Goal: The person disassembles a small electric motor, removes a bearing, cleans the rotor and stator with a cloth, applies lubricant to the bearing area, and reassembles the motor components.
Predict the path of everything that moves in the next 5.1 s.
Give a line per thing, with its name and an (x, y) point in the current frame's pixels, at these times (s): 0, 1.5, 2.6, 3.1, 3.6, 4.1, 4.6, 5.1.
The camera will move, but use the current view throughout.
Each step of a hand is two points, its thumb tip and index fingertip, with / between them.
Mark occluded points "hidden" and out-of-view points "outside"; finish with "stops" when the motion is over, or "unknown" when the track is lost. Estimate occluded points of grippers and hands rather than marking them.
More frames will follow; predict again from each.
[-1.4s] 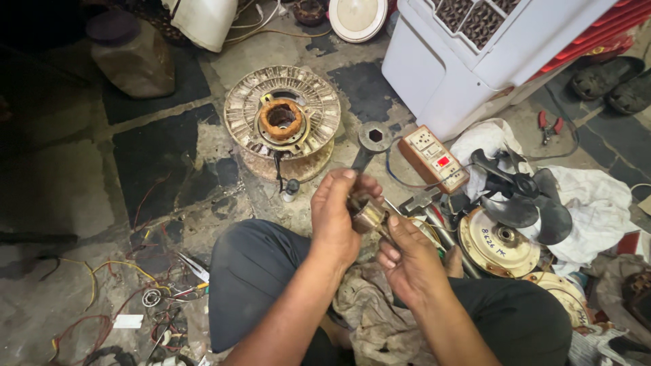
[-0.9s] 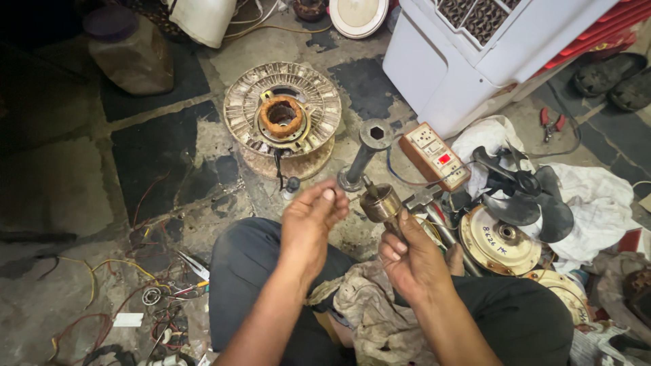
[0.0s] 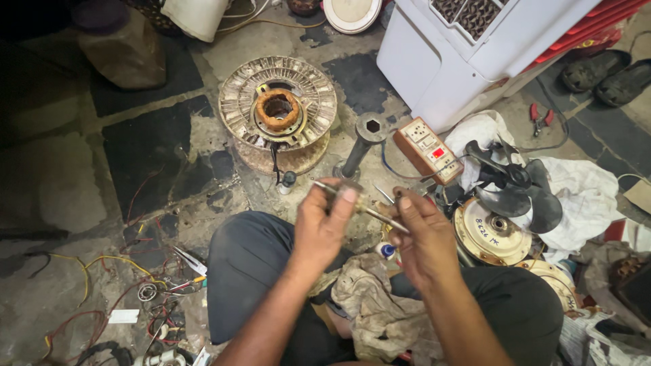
metal motor rotor with shaft: (347, 198) (368, 210) (376, 207) (375, 202) (373, 204) (374, 203) (379, 207) (384, 205)
left hand: (350, 192)/(351, 191) (391, 218)/(370, 200) (382, 226)/(368, 197) (380, 223)/(366, 192) (384, 222)/(361, 189) (377, 227)/(367, 192) (379, 228)/(371, 195) (372, 204)/(376, 195)
right hand: (407, 203)/(399, 195) (415, 207)/(413, 190) (400, 212)/(396, 198) (424, 202)/(420, 186) (438, 198)/(429, 199) (442, 196)/(436, 210) (412, 214)/(407, 200) (399, 216)/(398, 204)

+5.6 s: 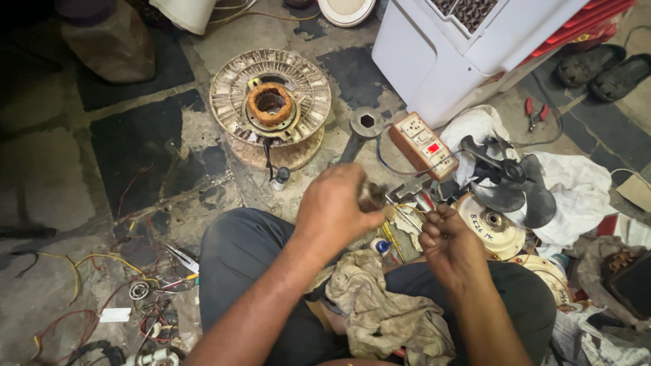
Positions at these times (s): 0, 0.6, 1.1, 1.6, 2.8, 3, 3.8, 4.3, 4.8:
metal motor rotor with shaft: (370, 195) (334, 181) (348, 188) (352, 205) (367, 225) (369, 226) (373, 227) (350, 207) (355, 210)
small dark washer: hidden (402, 231) (399, 227) (395, 223) (385, 215) (386, 216) hidden hidden hidden
left hand: (379, 213)/(357, 186) (317, 162)/(353, 187) (333, 167)/(361, 179) (376, 214)/(371, 204) (381, 223)/(380, 208) (384, 222)/(382, 210) (385, 225)/(384, 213) (371, 203)/(369, 203) (376, 218)/(362, 192)
right hand: (437, 222)/(439, 207) (404, 210)/(388, 201) (400, 196)/(396, 197) (409, 198)/(393, 196) (403, 194)/(399, 195) (405, 193)/(402, 194) (403, 205)/(396, 204) (390, 204)/(385, 202) (391, 203)/(393, 204)

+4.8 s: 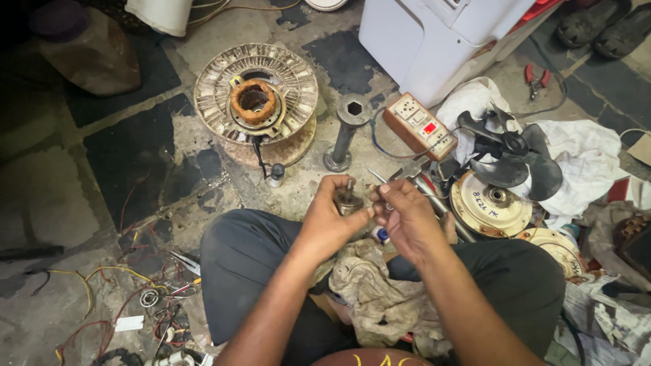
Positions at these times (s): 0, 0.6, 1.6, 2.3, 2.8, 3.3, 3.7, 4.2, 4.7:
metal motor rotor with shaft: (348, 201) (356, 206) (337, 208) (356, 215) (340, 206) (341, 206) (353, 226) (349, 230) (340, 227)
pair of small silver washers: (389, 206) hidden (397, 207) (382, 196) (369, 192) (368, 196) hidden hidden hidden
left hand: (370, 208)/(354, 182) (359, 223)/(352, 170) (360, 200)/(352, 209) (371, 209)/(370, 198) (365, 200)/(366, 198) (365, 201)/(364, 198) (374, 222)/(369, 215) (373, 228)/(375, 217) (356, 219)/(352, 215)
right hand: (386, 190)/(388, 191) (383, 201)/(376, 189) (423, 184)/(386, 179) (403, 190)/(369, 176) (383, 196)/(375, 186) (378, 201)/(372, 195) (390, 190)/(382, 187) (385, 195)/(377, 193) (384, 200)/(373, 199)

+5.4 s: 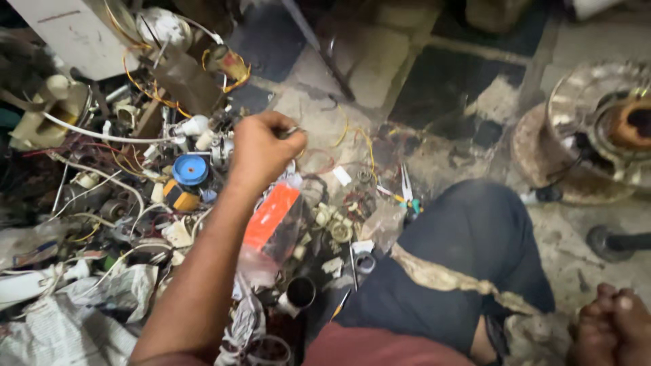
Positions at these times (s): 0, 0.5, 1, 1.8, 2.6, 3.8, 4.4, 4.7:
metal motor rotor with shaft: (282, 132) (151, 116) (335, 221) outside hidden (476, 248) (506, 281) (507, 285)
left hand: (299, 136)/(293, 131) (168, 111)/(155, 110) unknown

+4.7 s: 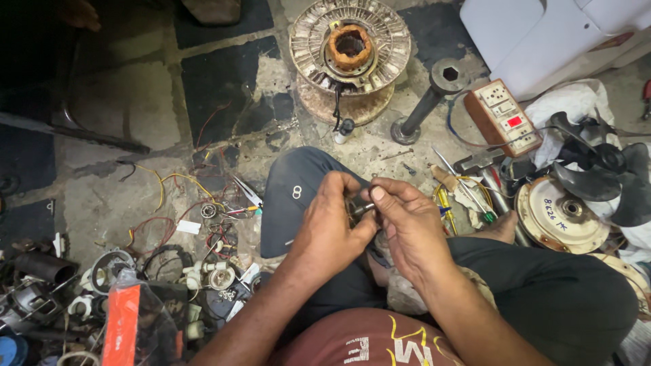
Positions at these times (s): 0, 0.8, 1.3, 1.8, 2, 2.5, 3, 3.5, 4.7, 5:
metal motor rotor with shaft: (353, 210) (350, 208) (347, 207) (344, 211) (340, 212) (317, 161) (339, 141) (348, 140) (452, 99) (442, 95)
left hand: (373, 213)/(351, 186) (371, 208)/(359, 179) (367, 205)/(350, 183) (366, 210)/(362, 192) (359, 206)/(354, 197) (294, 137)/(313, 135) (309, 126)/(327, 120) (318, 128)/(334, 121) (419, 81)/(440, 67) (427, 99)/(439, 61)
right hand: (379, 194)/(375, 184) (375, 191)/(375, 184) (378, 191)/(379, 184) (372, 189)/(368, 185) (372, 187)/(368, 183) (411, 171)/(404, 164) (411, 186)/(411, 179) (409, 192)/(414, 176) (467, 133)/(474, 136) (453, 122)/(465, 119)

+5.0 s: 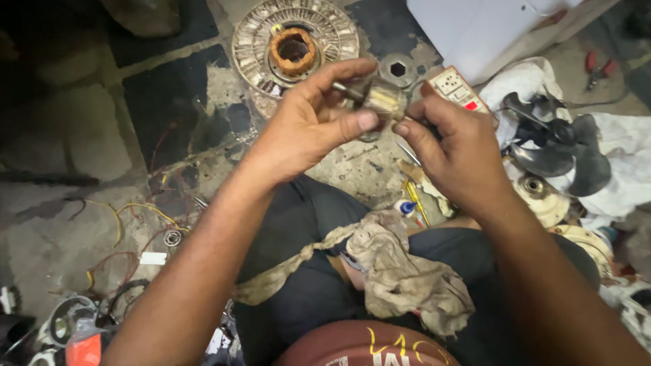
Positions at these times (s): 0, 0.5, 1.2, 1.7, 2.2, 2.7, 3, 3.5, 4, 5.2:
metal motor rotor with shaft: (384, 101) (338, 82) (390, 205) (358, 298) (366, 250) (386, 167) (380, 141) (376, 143) (374, 143) (389, 153)
motor stator with copper windings in housing: (293, 52) (293, 52) (293, 52) (293, 52) (293, 52) (293, 52) (290, 50) (308, 58) (313, 54) (305, 48)
left hand: (366, 109)/(375, 66) (335, 113)/(319, 83) (391, 214)/(375, 185) (355, 303)/(356, 243) (354, 259)/(368, 220) (369, 175)/(360, 83) (324, 65)/outside (323, 76)/(292, 14) (330, 71)/(297, 9) (281, 26)/(280, 20)
right hand: (400, 127)/(411, 121) (378, 124)/(377, 118) (440, 232)/(437, 228) (387, 281)/(391, 281) (398, 253)/(396, 228) (368, 184)/(374, 157) (362, 162)/(367, 137) (370, 164)/(370, 137) (367, 164)/(367, 133) (577, 295)/(612, 315)

